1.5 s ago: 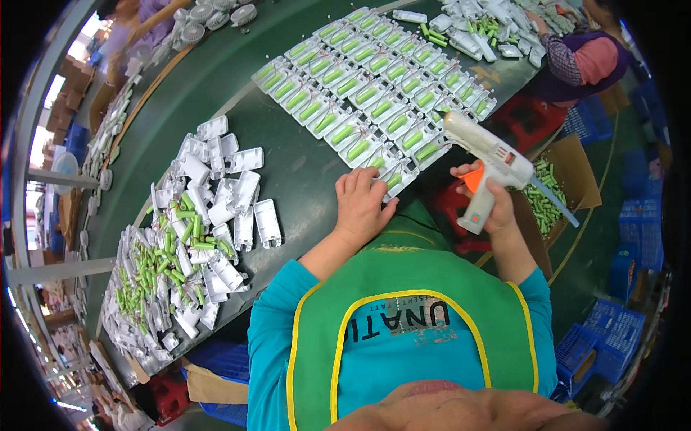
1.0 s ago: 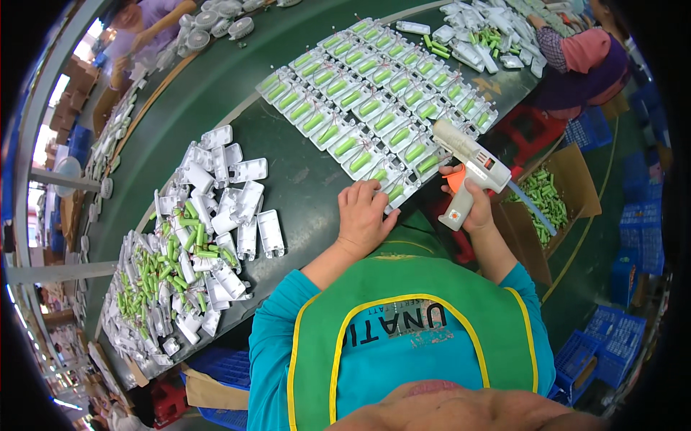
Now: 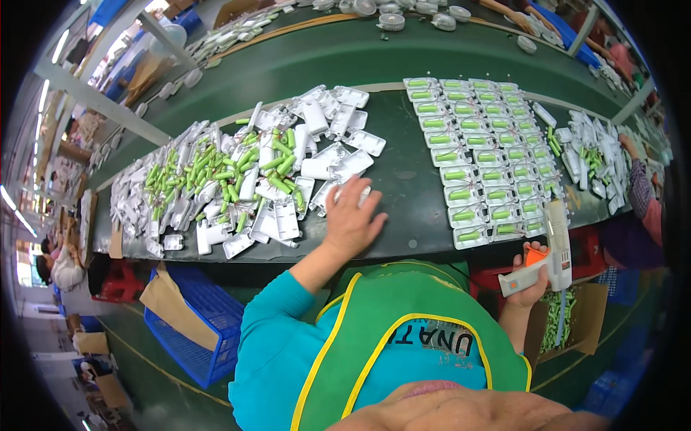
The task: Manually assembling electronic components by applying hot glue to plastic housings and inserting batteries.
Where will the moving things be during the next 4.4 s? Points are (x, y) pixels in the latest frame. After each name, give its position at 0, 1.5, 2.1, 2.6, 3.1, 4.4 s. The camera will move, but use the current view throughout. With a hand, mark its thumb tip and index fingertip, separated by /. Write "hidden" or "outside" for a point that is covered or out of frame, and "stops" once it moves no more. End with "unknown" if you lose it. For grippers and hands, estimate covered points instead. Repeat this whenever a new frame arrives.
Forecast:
white hot glue gun with orange trigger: (555, 253) (524, 236) (541, 235) (537, 234) (533, 229) (531, 226)
white plastic housing: hidden (356, 158) (380, 164) (412, 140) (410, 141) (391, 169)
white plastic housing: hidden (373, 177) (389, 190) stops
white plastic housing: (348, 197) (409, 198) stops
left hand: (382, 217)/(379, 195) (360, 196)/(375, 169) (371, 176)/(380, 154) (397, 156)/(406, 154) (403, 151)/(395, 139) (383, 146)/(408, 146)
right hand: (545, 266)/(542, 246) (514, 260)/(508, 233) (529, 258)/(525, 235) (530, 257)/(525, 237) (525, 250)/(521, 230) (524, 245)/(520, 225)

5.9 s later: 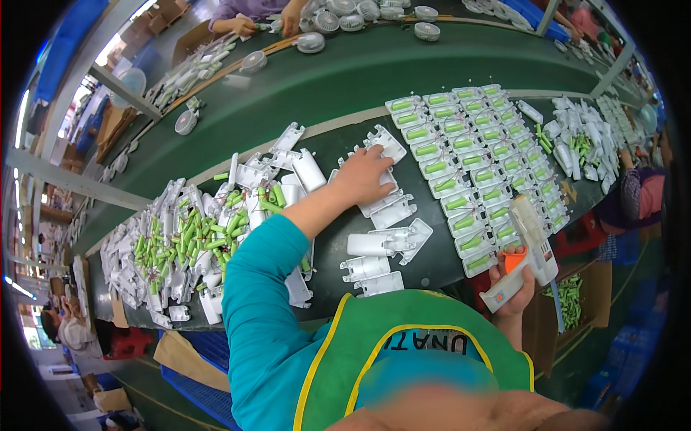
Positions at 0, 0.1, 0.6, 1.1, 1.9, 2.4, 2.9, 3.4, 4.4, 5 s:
white plastic housing: hidden hidden hidden (342, 156) (352, 133) (376, 116) stops
white plastic housing: hidden hidden (365, 154) (365, 154) (375, 143) (377, 134) (381, 129) (376, 132) stops
white plastic housing: (380, 201) (380, 201) (380, 201) (380, 201) (380, 201) (380, 201) (380, 201) (380, 201) (401, 164) (398, 167)
white plastic housing: (393, 213) (393, 213) (393, 213) (393, 213) (393, 213) (393, 213) (393, 213) (393, 213) (406, 180) (403, 181)
white plastic housing: (367, 245) (367, 245) (367, 245) (367, 245) (367, 245) (367, 245) (367, 245) (367, 245) (367, 245) (391, 220)
white plastic housing: (395, 239) (395, 239) (395, 239) (395, 239) (395, 239) (395, 239) (395, 239) (395, 239) (395, 239) (405, 216)
white plastic housing: (382, 179) (376, 178) (358, 180) (357, 187) (348, 213) stops
white plastic housing: hidden (334, 202) (334, 202) (338, 210) (332, 213) stops
left hand: (390, 185)/(388, 162) (377, 188)/(388, 167) (357, 182)/(366, 164) (336, 198)/(351, 193) (390, 157)/(366, 141) (370, 146)/(369, 123) (379, 144)/(375, 116) (383, 164)/(375, 156) (393, 190)/(391, 181) (394, 229)/(398, 202)

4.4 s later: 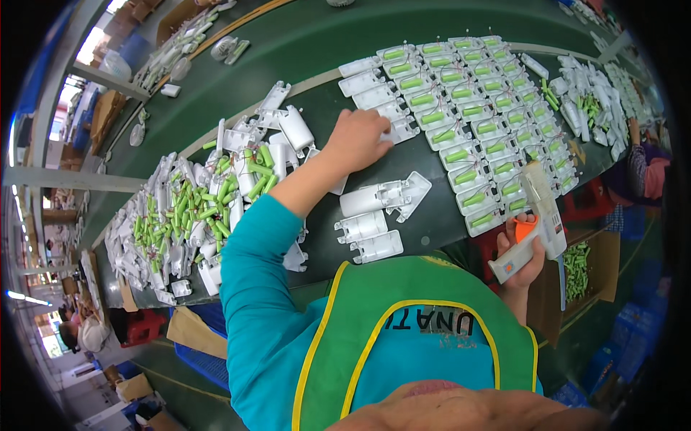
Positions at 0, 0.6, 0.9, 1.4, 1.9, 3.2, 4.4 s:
white plastic housing: (361, 200) (384, 172) (406, 166) (404, 175) (395, 171) (403, 152) (403, 152)
white plastic housing: (389, 194) (399, 168) (421, 162) (423, 173) (418, 169) stops
left hand: (387, 144)/(385, 134) (390, 185)/(393, 156) (411, 176)/(418, 146) (393, 188)/(405, 158) (390, 177)/(404, 152) (386, 127)/(389, 110) (415, 221)/(414, 210)

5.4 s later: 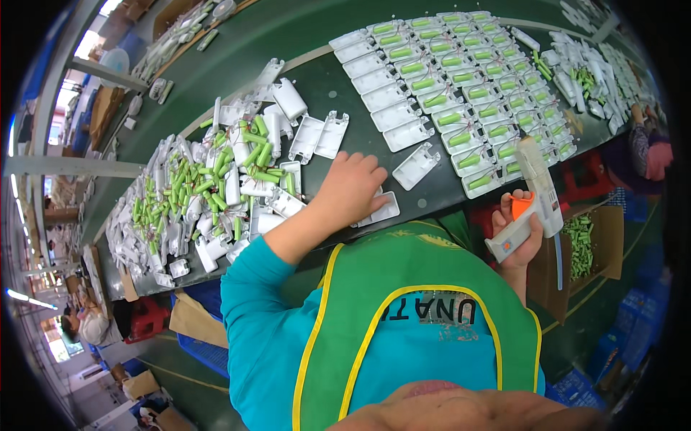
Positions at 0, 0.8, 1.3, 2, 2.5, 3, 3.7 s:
white hot glue gun with orange trigger: (539, 192) (537, 196) (534, 196) (536, 197) (535, 194) (540, 175) outside
white plastic housing: (365, 199) (359, 165) (441, 196) (434, 178) (438, 173) (430, 176) (430, 176)
white plastic housing: (380, 208) (377, 184) (442, 220) (438, 203) stops
left hand: (385, 196)/(380, 184) (366, 185)/(355, 180) (426, 211)/(418, 205) (423, 199)/(422, 189) (429, 197)/(432, 184) (406, 174)/(413, 163) (399, 218)/(406, 207)
right hand: (535, 214)/(527, 193) (532, 218)/(525, 194) (529, 218)/(520, 196) (531, 219)/(522, 197) (526, 221)/(515, 197) (538, 207)/(519, 180) outside

